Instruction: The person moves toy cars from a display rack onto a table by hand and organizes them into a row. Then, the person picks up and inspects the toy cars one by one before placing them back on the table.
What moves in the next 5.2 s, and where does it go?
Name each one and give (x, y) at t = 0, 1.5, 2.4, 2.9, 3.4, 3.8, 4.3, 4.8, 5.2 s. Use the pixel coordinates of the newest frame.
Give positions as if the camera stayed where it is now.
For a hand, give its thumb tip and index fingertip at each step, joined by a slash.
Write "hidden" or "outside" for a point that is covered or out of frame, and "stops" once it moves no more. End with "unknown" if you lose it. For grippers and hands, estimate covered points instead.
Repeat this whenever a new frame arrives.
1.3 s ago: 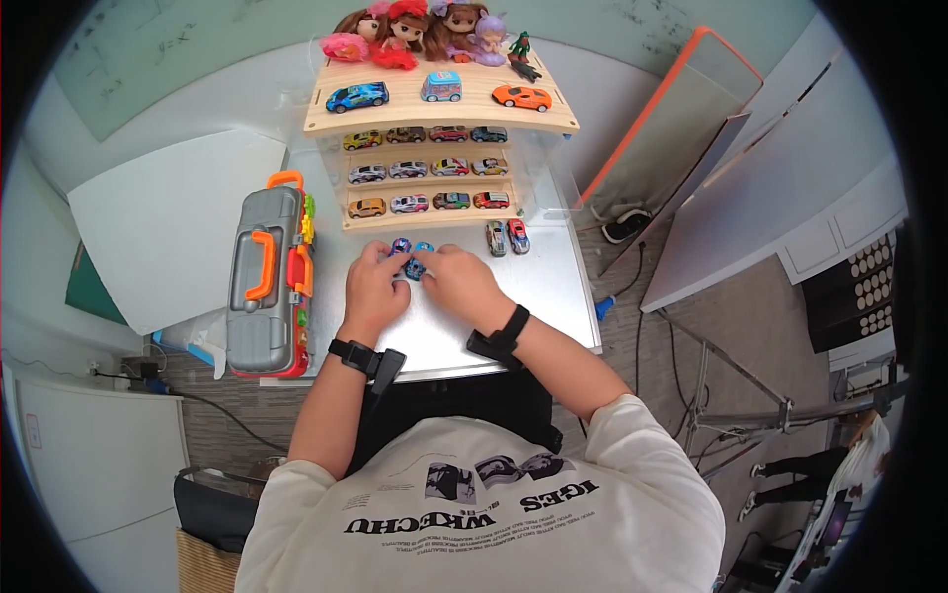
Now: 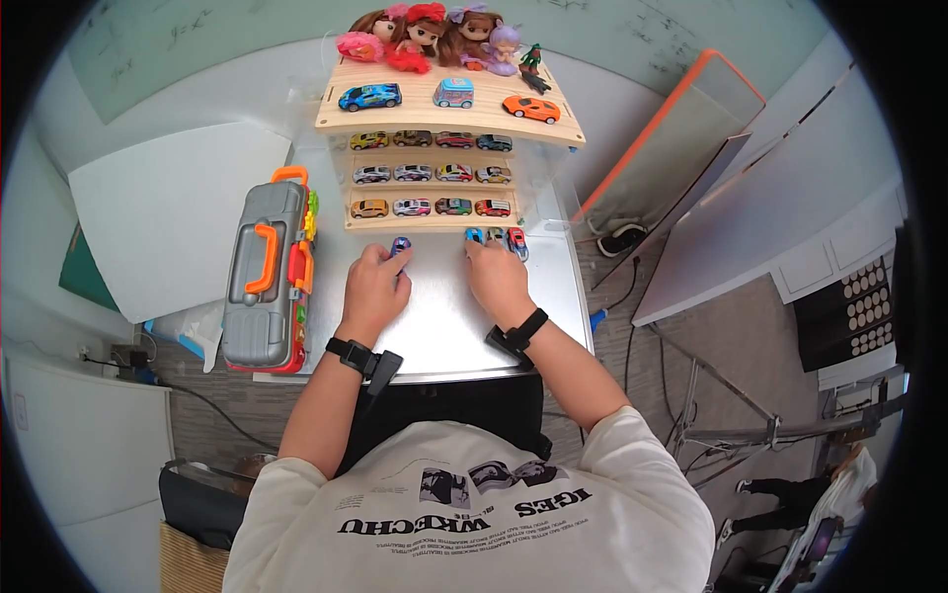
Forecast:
dark blue toy car: (400, 249) (454, 243) stops
red and white toy car: (493, 209) (493, 209) (443, 236) (424, 246) stops
green toy car: (453, 206) (453, 206) (453, 206) (453, 206) (453, 206) (449, 204) (393, 255) (400, 242) (402, 238)
left hand: (401, 276)/(409, 254) (447, 266)/(442, 241) (377, 273)/(378, 273) (380, 274)/(381, 274) (381, 275)/(381, 275) (380, 275)/(381, 275) (365, 265)/(371, 268) stops
right hand: (473, 261)/(476, 255) (514, 300)/(513, 300) (443, 243)/(454, 232) (429, 270)/(426, 260) (432, 259)/(428, 247) (463, 207)/(462, 207) (392, 275)/(396, 263) (405, 266)/(405, 260) (404, 258)/(405, 249)

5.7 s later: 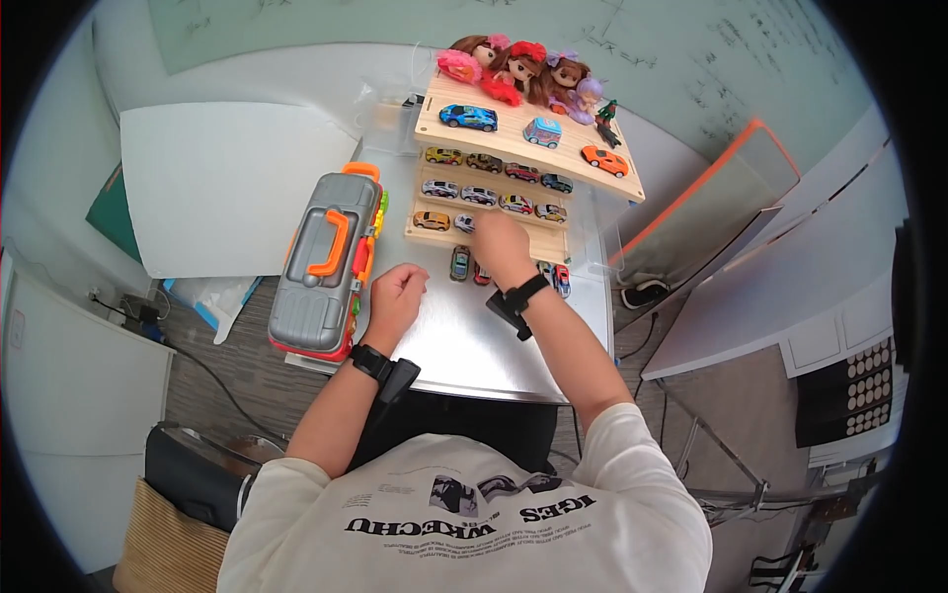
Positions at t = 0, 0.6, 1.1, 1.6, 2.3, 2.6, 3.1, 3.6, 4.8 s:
white and pink toy car: (467, 224) (433, 258) stops
golden orange toy car: (431, 221) (431, 221) (431, 221) (431, 221) (404, 261) (411, 252) stops
left hand: (418, 273)/(426, 277) (408, 262)/(414, 275) (412, 265)/(416, 275) (412, 266)/(416, 276) (418, 322)/(416, 326) (406, 335)/(405, 338) (407, 331)/(406, 334) (435, 288)/(439, 272) (437, 276)/(440, 266)
right hand: (481, 234)/(481, 231) (426, 283)/(426, 276) (433, 275)/(436, 270) (437, 257)/(438, 250) (400, 281)/(409, 276) (408, 274)/(408, 270) (410, 269)/(410, 266) (515, 329)/(514, 329) (529, 344)/(526, 342)

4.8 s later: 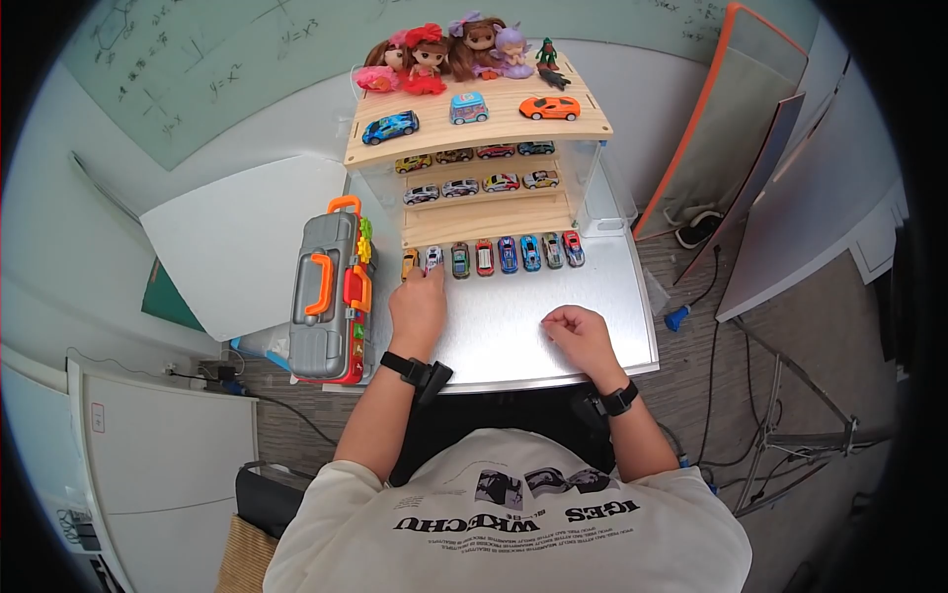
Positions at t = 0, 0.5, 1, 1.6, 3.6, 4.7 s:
left hand: (435, 280)/(438, 270) (438, 282)/(440, 267) (462, 277)/(464, 266) (461, 276)/(461, 271) (486, 276)/(488, 271) (414, 284)/(413, 264)

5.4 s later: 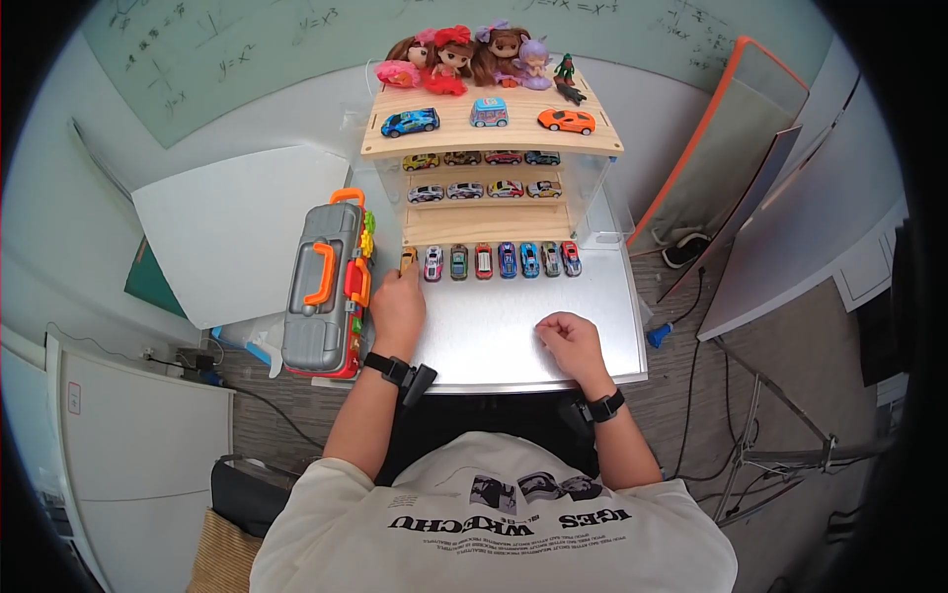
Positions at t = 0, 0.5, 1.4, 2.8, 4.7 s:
left hand: (412, 280)/(413, 266) (435, 283)/(439, 270) (441, 278)/(445, 264) (480, 283)/(489, 268) (482, 282)/(484, 277)

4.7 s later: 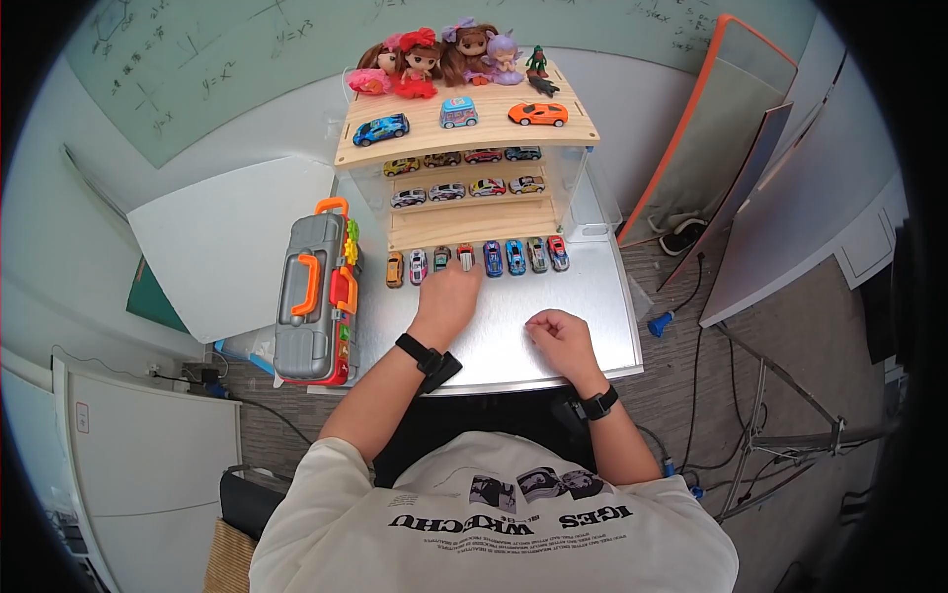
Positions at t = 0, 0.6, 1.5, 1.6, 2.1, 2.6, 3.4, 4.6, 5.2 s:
beige and white toy car: (527, 184) (527, 184) (527, 184) (527, 184) (527, 184) (527, 184) (527, 184) (520, 185) (534, 244)
left hand: (467, 282)/(469, 277) (493, 281)/(499, 268) (493, 282)/(495, 271) (493, 281)/(496, 270) (505, 284)/(514, 267) (514, 283)/(518, 271) (514, 281)/(520, 267) (424, 315)/(412, 331) (425, 316)/(412, 332)

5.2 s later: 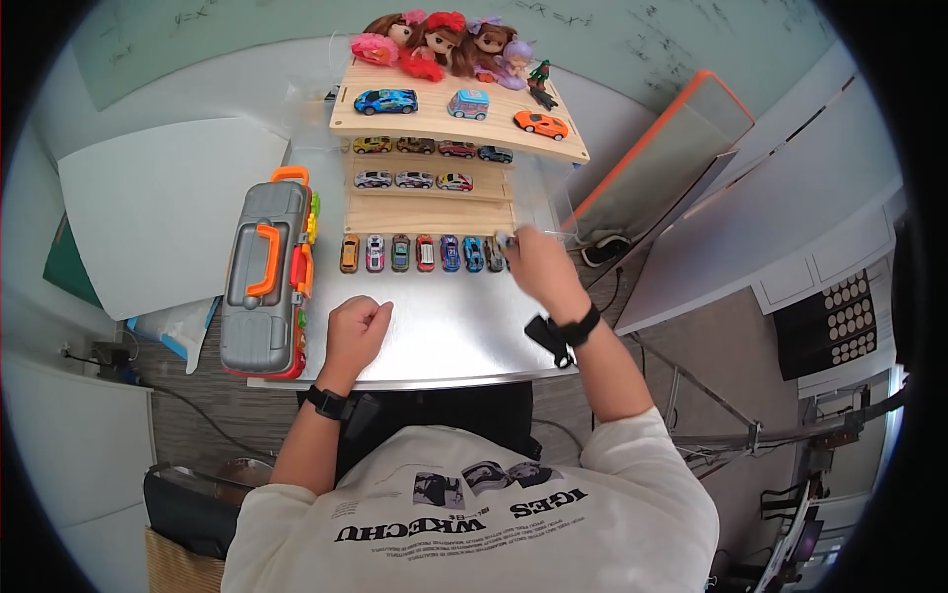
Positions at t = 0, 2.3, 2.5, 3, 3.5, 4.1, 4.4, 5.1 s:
beige and white toy car: (508, 245) (523, 284) stops
yellow, white and red toy car: (453, 182) (453, 182) (453, 182) (453, 182) (453, 182) (494, 301) (499, 292) (502, 284)
right hand: (512, 248)/(521, 246) (520, 295)/(535, 299) (520, 294)/(535, 299) (518, 276)/(538, 280) (460, 188)/(464, 180) (492, 315)/(508, 320) (494, 301)/(511, 309) (499, 297)/(511, 303)

